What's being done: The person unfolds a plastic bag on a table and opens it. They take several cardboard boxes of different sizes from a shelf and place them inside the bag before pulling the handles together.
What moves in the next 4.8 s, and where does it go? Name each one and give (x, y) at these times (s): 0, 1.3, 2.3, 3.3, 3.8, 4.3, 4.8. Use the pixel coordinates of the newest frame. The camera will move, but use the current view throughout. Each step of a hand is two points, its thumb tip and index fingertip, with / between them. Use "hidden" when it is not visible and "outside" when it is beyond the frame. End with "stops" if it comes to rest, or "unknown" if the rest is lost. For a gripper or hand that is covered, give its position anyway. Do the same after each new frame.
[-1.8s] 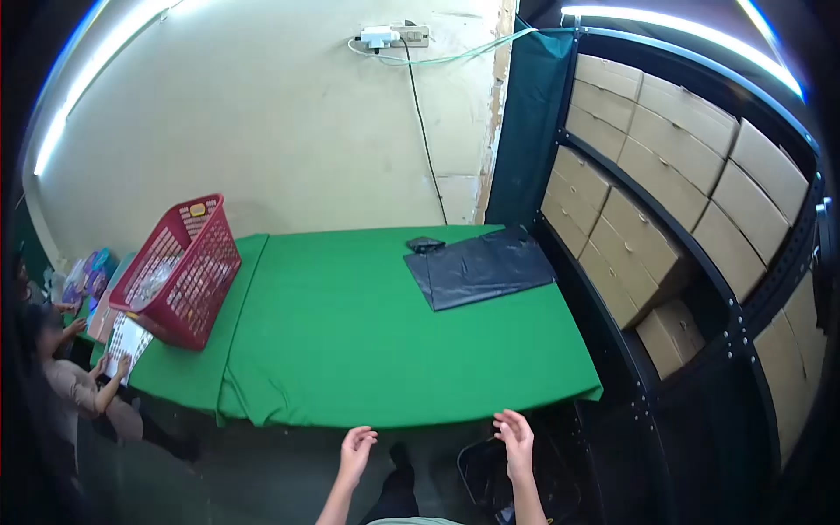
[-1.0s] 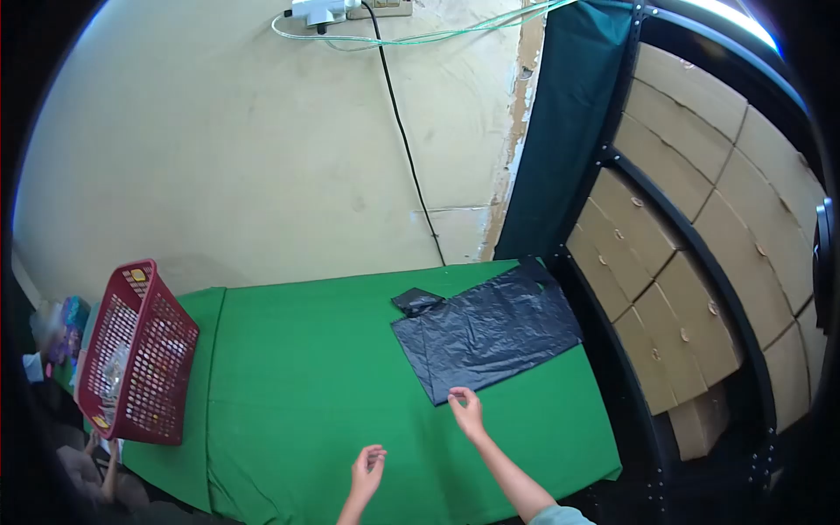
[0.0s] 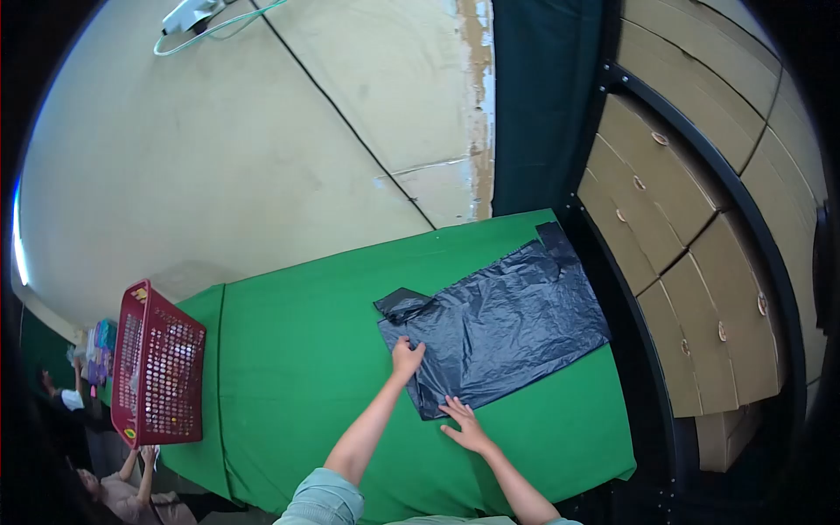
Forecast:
black plastic bag: (496, 324) (508, 388) (382, 376) (324, 416) (325, 426) (335, 433) (326, 440)
left hand: (422, 343)/(408, 337) (403, 366)/(387, 358) (249, 369)/(247, 365) (318, 493)/(313, 487) (341, 514)/(340, 508) (248, 450)/(252, 447) (328, 524)/(288, 491)
right hand: (441, 428)/(441, 405) (559, 476)/(563, 475) (483, 441)/(481, 443) (359, 498)/(365, 497) (355, 500)/(359, 506) (398, 502)/(403, 509) (362, 506)/(370, 490)

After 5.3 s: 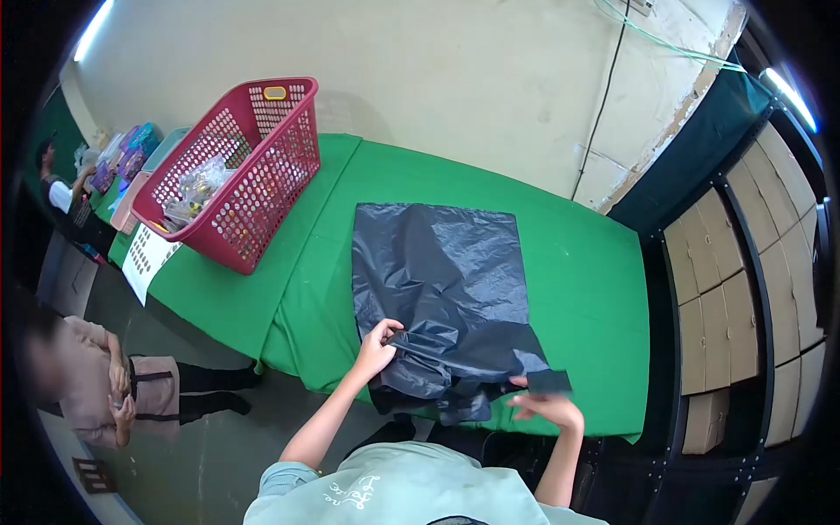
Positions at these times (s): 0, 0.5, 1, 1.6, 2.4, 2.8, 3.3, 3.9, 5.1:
black plastic bag: (444, 304) (452, 295) (423, 294) (428, 365) (438, 365) (459, 339) (467, 309) (497, 281) (511, 298)
left hand: (392, 345)/(401, 331) (369, 352)/(380, 331) (342, 298)/(357, 285) (353, 359)/(357, 360) (343, 367)/(360, 360) (361, 341)/(376, 326) (450, 350)/(443, 318) (378, 295)/(381, 276) (398, 323)/(392, 288)
right hand: (514, 405)/(514, 384) (510, 362)/(504, 345) (511, 345)/(514, 330) (535, 360)/(523, 357) (596, 375)/(571, 356) (581, 347)/(577, 340) (548, 335)/(547, 328) (590, 310)/(598, 303) (589, 380)/(593, 376)

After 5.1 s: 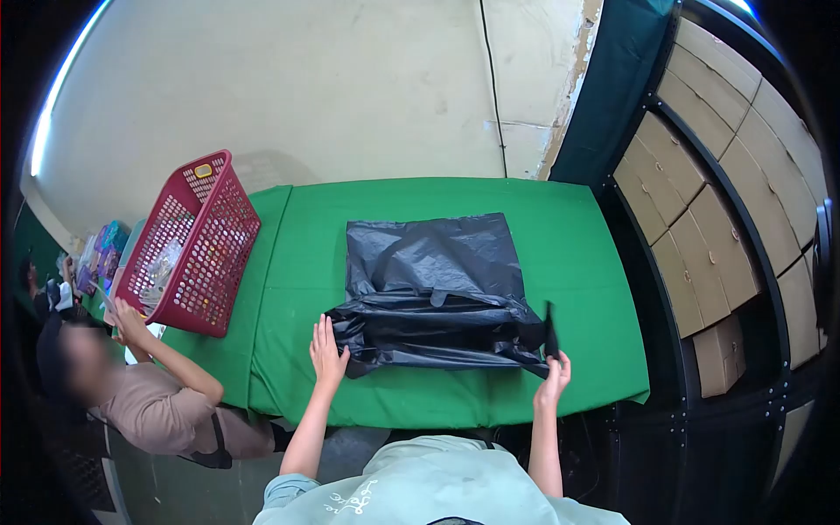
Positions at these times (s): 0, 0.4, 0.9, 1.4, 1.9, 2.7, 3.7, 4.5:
black plastic bag: (438, 298) (439, 299) (433, 299) (436, 298) (437, 294) (431, 306) (419, 295) (427, 306)
left hand: (345, 348)/(327, 318) (355, 351)/(325, 328) (369, 346)/(367, 357) (372, 364)/(380, 367) (367, 364)/(377, 365) (371, 358)/(353, 363) (311, 309)/(329, 298) (329, 385)/(287, 357)
right hand: (552, 358)/(557, 352) (563, 360)/(572, 365) (521, 346)/(516, 341) (496, 357)/(517, 319) (592, 347)/(589, 347) (478, 370)/(495, 354) (536, 344)/(533, 336) (560, 336)/(579, 320)

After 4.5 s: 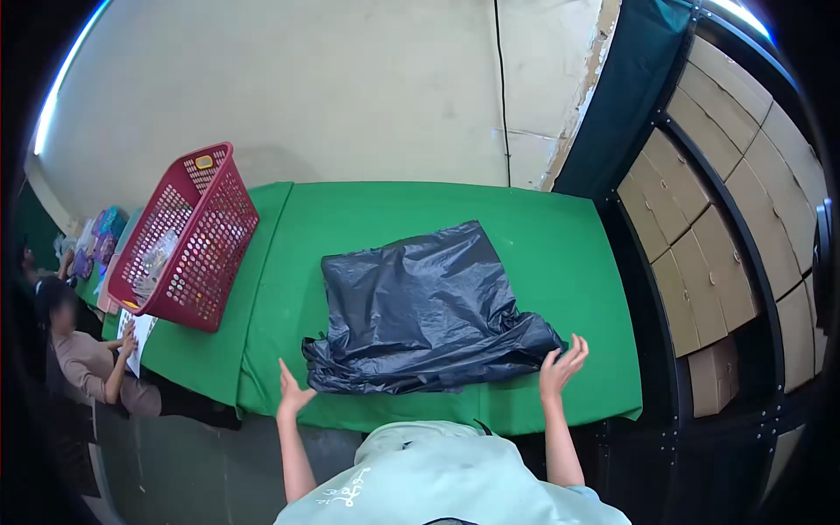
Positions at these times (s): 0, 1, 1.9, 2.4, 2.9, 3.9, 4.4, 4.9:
black plastic bag: (423, 315) (428, 314) (428, 377) (429, 376) (411, 361) (408, 346) (406, 344) (422, 328)
left hand: (319, 388)/(278, 357) (306, 341)/(311, 325) (307, 347)/(290, 309) (321, 332)/(329, 319) (359, 345)/(356, 301) (375, 422)/(388, 406) (332, 436)/(358, 420) (360, 360)/(365, 344)
right hand: (556, 351)/(576, 337) (559, 318)/(552, 295) (570, 312)/(581, 306) (551, 344)/(536, 328) (456, 359)/(462, 356) (452, 341)/(439, 297) (486, 315)/(461, 266) (470, 318)/(456, 281)

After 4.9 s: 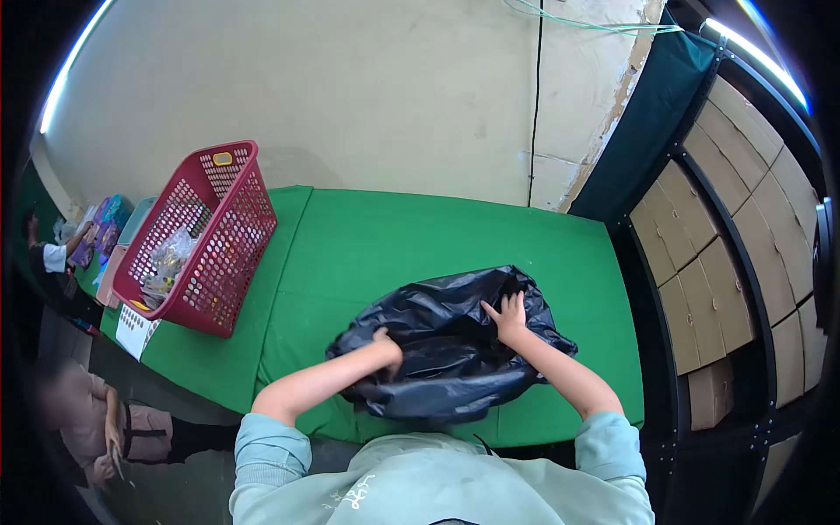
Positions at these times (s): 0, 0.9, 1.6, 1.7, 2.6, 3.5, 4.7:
black plastic bag: (450, 344) (428, 350) (435, 358) (436, 359) (437, 353) (446, 360) (447, 345)
left hand: (387, 373)/(390, 357) (433, 411)/(444, 391) (384, 379)/(410, 334) (383, 379)/(412, 334) (400, 379)/(430, 342) (429, 409)/(454, 376) (421, 420)/(427, 404)
right hand: (496, 335)/(485, 299) (465, 331)/(443, 293) (495, 380)/(471, 346) (498, 380)/(473, 347) (455, 393)/(440, 354) (509, 369)/(509, 366) (485, 420)/(474, 407)

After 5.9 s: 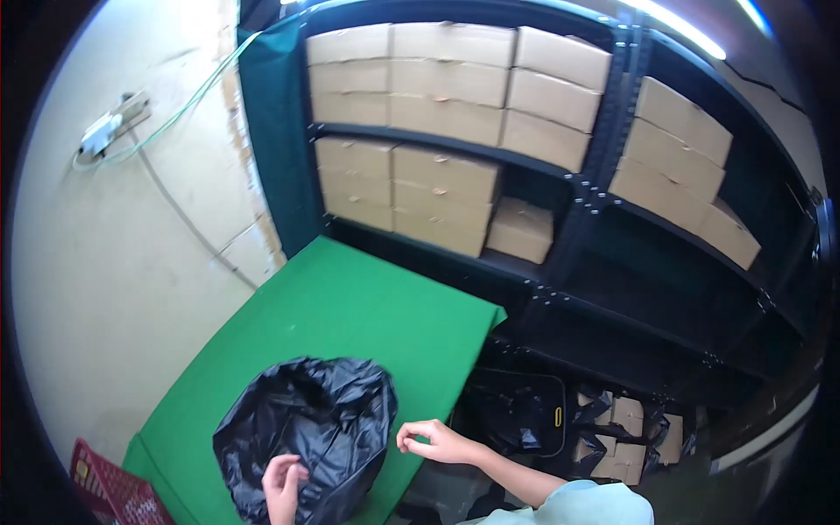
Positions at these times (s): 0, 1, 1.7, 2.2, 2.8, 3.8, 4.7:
black plastic bag: (307, 437) (307, 437) (307, 437) (307, 437) (307, 437) (307, 437) (284, 422)
flat cardboard box with round sticker: (728, 235) (728, 235) (759, 264) (731, 332) (528, 441) (317, 453) (292, 462)
left hand: (296, 466)/(297, 460) (675, 389)/(673, 385) (686, 374)/(685, 359) (727, 369)/(691, 343) outside/(505, 517) outside/(260, 518) (367, 437)/(353, 425)
right hand: (405, 443)/(404, 446) (743, 270)/(759, 251) (767, 304)/(780, 278) (744, 381)/(757, 363) (644, 382)/(642, 323) (374, 377)/(372, 403) (316, 387)/(326, 408)

